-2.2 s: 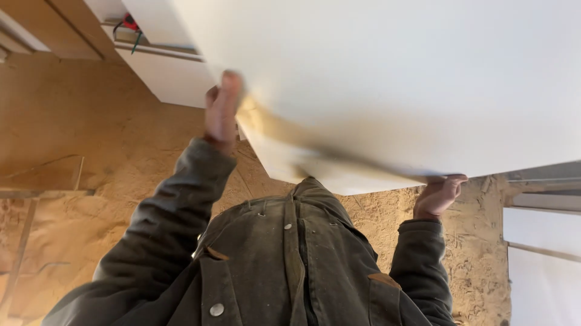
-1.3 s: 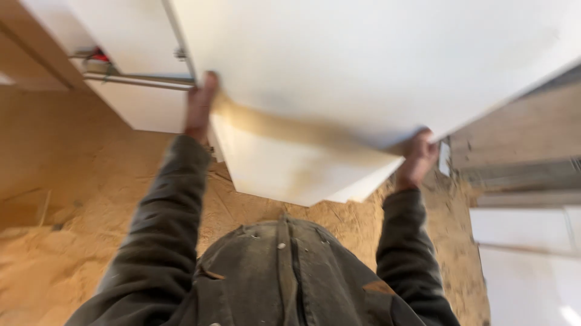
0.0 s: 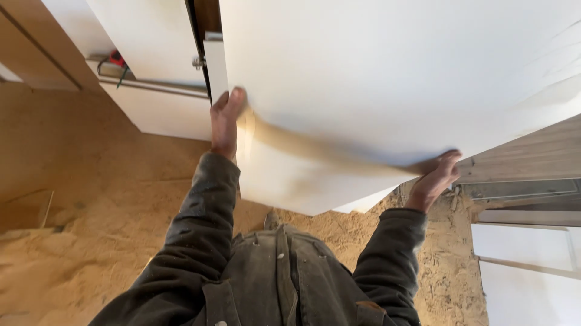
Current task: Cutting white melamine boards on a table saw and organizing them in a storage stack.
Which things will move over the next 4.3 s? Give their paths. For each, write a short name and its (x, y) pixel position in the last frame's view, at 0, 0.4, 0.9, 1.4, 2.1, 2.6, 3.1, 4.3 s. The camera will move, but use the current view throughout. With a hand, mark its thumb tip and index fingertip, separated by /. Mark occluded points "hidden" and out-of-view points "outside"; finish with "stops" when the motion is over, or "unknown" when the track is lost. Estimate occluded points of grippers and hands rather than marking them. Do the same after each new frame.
long white melamine board: (363, 77) (339, 95) (291, 87) (276, 90) outside outside outside (204, 152)
left hand: (238, 93)/(243, 105) (202, 86)/(209, 96) (58, 57)/(98, 53) outside/(25, 38) outside outside/(104, 7) outside outside
right hand: (463, 154)/(442, 168) (471, 165)/(484, 150) (427, 149)/(445, 125) (381, 145)/(383, 113) (308, 35)/(309, 44) (310, 22)/(317, 33) (307, 26)/(302, 36) (79, 280)/(89, 277)

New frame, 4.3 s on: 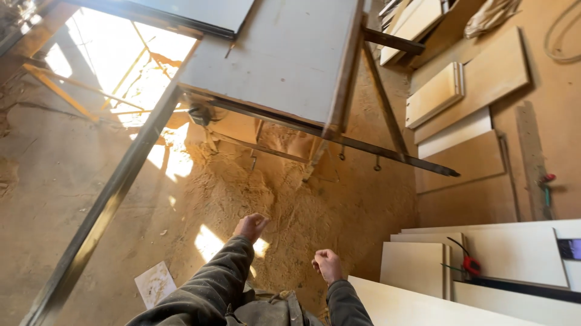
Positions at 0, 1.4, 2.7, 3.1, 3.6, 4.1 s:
long white melamine board: (213, 12) (213, 12) (213, 12) (191, 27) (177, 21) (173, 17)
sliding saw table with metal fence: (150, 7) (150, 7) outside outside outside outside
left hand: (269, 220)/(266, 219) (199, 38)/(196, 36) (190, 50)/(184, 43) (180, 62)/(176, 55) (173, 71)/(170, 59) (163, 85)/(157, 68)
right hand: (316, 250)/(316, 255) (189, 81)/(195, 74) (210, 55)/(226, 55) (210, 63)/(230, 65) (196, 65)/(200, 68) (185, 80)/(189, 85)

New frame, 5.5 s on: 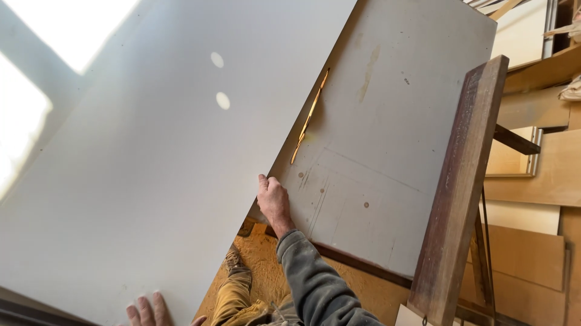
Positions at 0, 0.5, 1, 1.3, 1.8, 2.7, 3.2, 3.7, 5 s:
long white melamine board: (186, 118) (196, 101) (197, 103) (295, 111) (160, 149) (179, 166) (171, 198) (119, 304) outside
sliding saw table with metal fence: (41, 77) (41, 77) (41, 77) (41, 77) (41, 77) (41, 77) (41, 77) outside outside
right hand: (260, 175)/(263, 189) (263, 174)/(266, 187) (257, 171)/(258, 188) (315, 195)/(314, 216) (194, 238)/(222, 230) (217, 291)/(222, 281) outside outside outside

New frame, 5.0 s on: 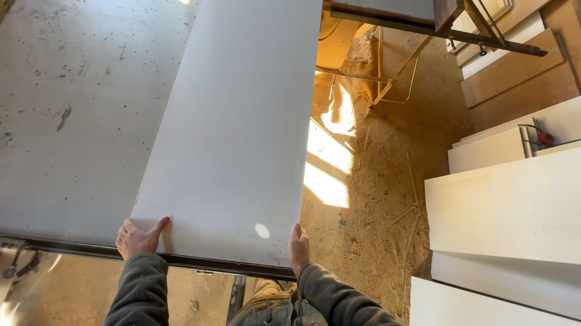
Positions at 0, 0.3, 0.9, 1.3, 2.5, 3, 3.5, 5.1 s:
long white melamine board: (245, 104) (237, 139) (224, 203) (219, 229) (212, 256) (216, 230) (229, 229) (372, 278)
sliding saw table with metal fence: (77, 113) (69, 141) (39, 200) (45, 219) (135, 239) stops
left hand: (168, 219)/(124, 221) (160, 246)/(113, 247) (148, 286)/(100, 287) (142, 322)/(93, 321) outside outside outside outside
right hand: (298, 223)/(293, 226) (295, 249)/(290, 249) (291, 286)/(286, 293) (291, 319)/(286, 321) outside outside outside outside

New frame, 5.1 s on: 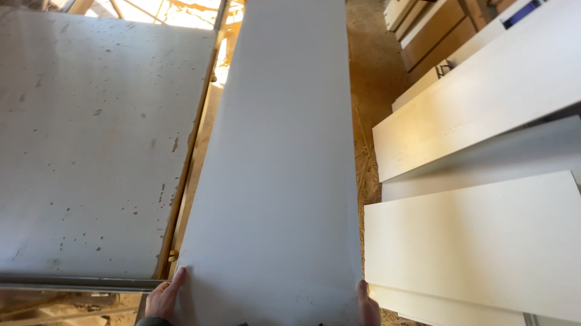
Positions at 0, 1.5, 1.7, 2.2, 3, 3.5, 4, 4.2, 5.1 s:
long white melamine board: (286, 131) (298, 112) (297, 111) (297, 105) (300, 97) (299, 86) (298, 77) (298, 73) (299, 49)
left hand: (183, 271)/(180, 289) (216, 232)/(211, 245) (217, 225)/(214, 240) (218, 226)/(217, 236) (223, 214)/(222, 225) (224, 203)/(225, 217) (221, 189)/(225, 205) (212, 184)/(217, 203) (229, 156)/(224, 152)
right hand: (366, 290)/(362, 300) (375, 242)/(367, 255) (375, 238)/(369, 244) (374, 231)/(368, 239) (373, 218)/(367, 227) (372, 207)/(364, 220) (369, 192)/(363, 204) (368, 185)/(364, 195) (365, 160)/(361, 171)

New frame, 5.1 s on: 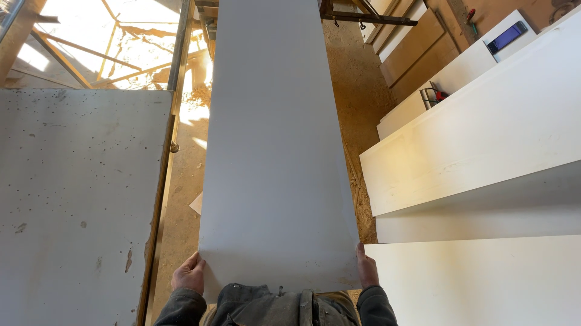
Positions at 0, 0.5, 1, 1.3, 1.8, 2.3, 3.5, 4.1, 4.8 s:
long white melamine board: (274, 118) (274, 106) (274, 92) (274, 83) (274, 78) (273, 72) (270, 31) (270, 20) (268, 9)
left hand: (202, 259)/(195, 252) (203, 236)/(199, 236) (205, 216)/(201, 217) (207, 204)/(202, 206) (207, 199)/(203, 205) (208, 192)/(203, 201) (234, 118)/(215, 110) (239, 102)/(223, 92) (246, 83)/(231, 71)
right hand: (361, 243)/(357, 248) (359, 225)/(354, 233) (355, 209)/(351, 219) (354, 200)/(350, 212) (351, 189)/(347, 202) (349, 175)/(342, 191) (321, 118)/(332, 106) (313, 104)/(323, 90) (306, 85)/(316, 72)

